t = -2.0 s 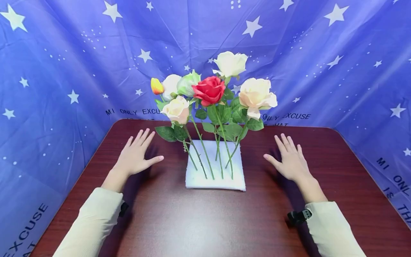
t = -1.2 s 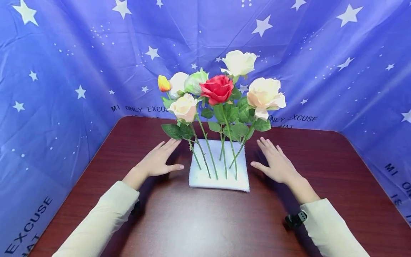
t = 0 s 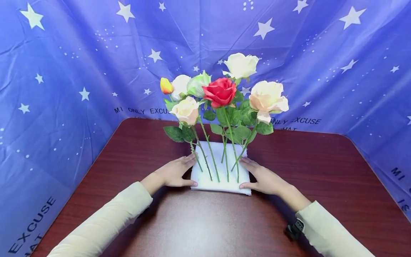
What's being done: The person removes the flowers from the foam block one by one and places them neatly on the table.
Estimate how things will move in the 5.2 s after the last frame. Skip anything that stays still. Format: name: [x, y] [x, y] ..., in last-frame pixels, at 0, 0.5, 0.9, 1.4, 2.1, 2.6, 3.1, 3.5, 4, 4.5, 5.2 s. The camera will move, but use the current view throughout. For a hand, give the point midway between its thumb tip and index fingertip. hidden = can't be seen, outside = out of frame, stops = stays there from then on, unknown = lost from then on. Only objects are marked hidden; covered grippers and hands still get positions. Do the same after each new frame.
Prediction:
white foam block: [221, 168] [230, 170] [241, 170] [256, 173] [263, 173] stops
yellow-orange tulip: [180, 121] [190, 123] [203, 124] [218, 125] [228, 125] stops
small pale pink rose: [197, 139] [209, 141] [225, 141] [245, 143] [254, 143] stops
small white rose: [202, 126] [214, 127] [226, 128] [242, 130] [251, 130] stops
left hand: [199, 172] [209, 173] [221, 174] [235, 175] [244, 175] [243, 175] [243, 175] [244, 159] [242, 149] stops
right hand: [243, 175] [253, 177] [265, 178] [279, 180] [285, 181] stops

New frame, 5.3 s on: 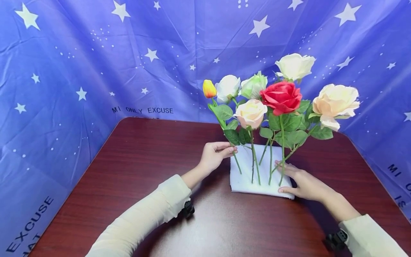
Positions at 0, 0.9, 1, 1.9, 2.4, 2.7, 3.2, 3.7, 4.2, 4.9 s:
yellow-orange tulip: [222, 126] [224, 125] [223, 126] [219, 125] [212, 125] [203, 126] [190, 129] [170, 132] [158, 136] [149, 141]
left hand: [237, 148] [239, 148] [239, 148] [235, 146] [226, 143] [214, 145] [196, 148] [173, 149] [160, 151] [150, 152]

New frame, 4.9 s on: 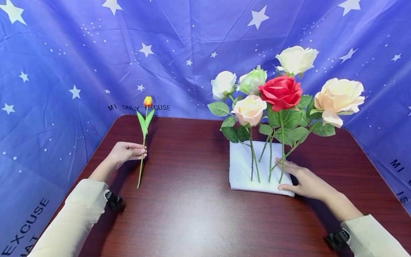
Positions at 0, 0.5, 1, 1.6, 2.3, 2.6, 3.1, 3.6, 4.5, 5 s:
yellow-orange tulip: [144, 141] [140, 145] [140, 145] [138, 146] stops
left hand: [147, 150] [142, 152] [141, 151] [138, 152] [137, 145] [146, 141] [175, 137] [206, 145] [248, 156] [259, 157]

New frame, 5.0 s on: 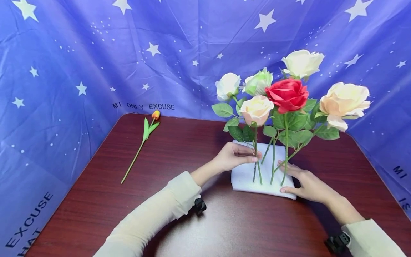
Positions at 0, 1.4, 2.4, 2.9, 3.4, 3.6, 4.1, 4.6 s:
small pale pink rose: [256, 139] [231, 127] [198, 120] [173, 127] [158, 138] [156, 142] stops
left hand: [262, 158] [239, 143] [204, 134] [177, 135] [160, 141] [159, 143] [157, 145] [154, 141]

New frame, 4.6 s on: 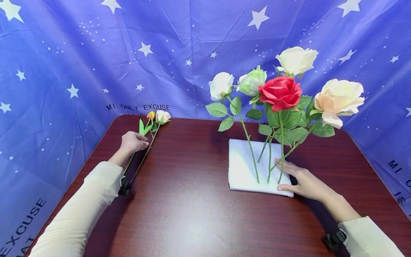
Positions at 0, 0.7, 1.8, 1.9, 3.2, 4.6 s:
small white rose: [244, 125] [244, 125] [244, 125] [244, 125] [236, 126] [232, 129]
left hand: [149, 143] [165, 134] [235, 141] [243, 143] [253, 148] [251, 152]

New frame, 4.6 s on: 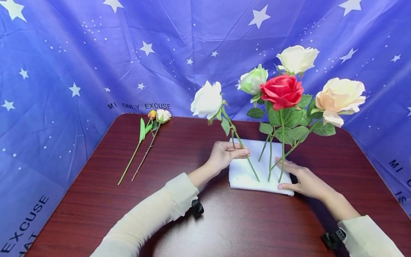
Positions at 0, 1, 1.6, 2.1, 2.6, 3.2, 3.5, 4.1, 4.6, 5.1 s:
small white rose: [233, 128] [228, 128] [215, 121] [192, 123] [176, 136] [162, 147] [159, 147] [158, 147] [156, 147] [152, 147]
left hand: [252, 151] [246, 147] [225, 138] [196, 138] [179, 144] [166, 151] [163, 152] [162, 151] [160, 151] [155, 151]

